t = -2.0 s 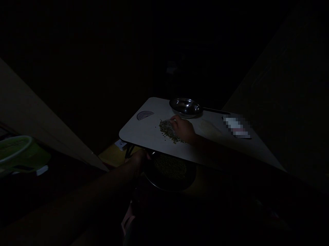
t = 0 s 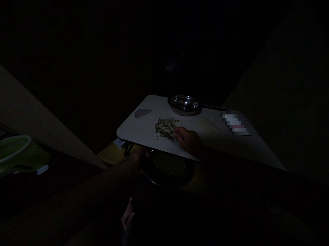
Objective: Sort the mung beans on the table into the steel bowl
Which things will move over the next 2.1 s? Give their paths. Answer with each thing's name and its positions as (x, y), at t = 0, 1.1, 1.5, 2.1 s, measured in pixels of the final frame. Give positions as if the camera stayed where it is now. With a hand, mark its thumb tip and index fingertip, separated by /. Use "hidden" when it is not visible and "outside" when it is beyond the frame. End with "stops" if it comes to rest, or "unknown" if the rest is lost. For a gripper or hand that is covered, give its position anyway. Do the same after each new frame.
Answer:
small clear plastic scraper: (173, 135) (169, 132) (164, 131) (167, 132)
right hand: (175, 134)/(174, 132) (171, 132)/(169, 130) (166, 131)/(165, 130) (169, 131)/(167, 130)

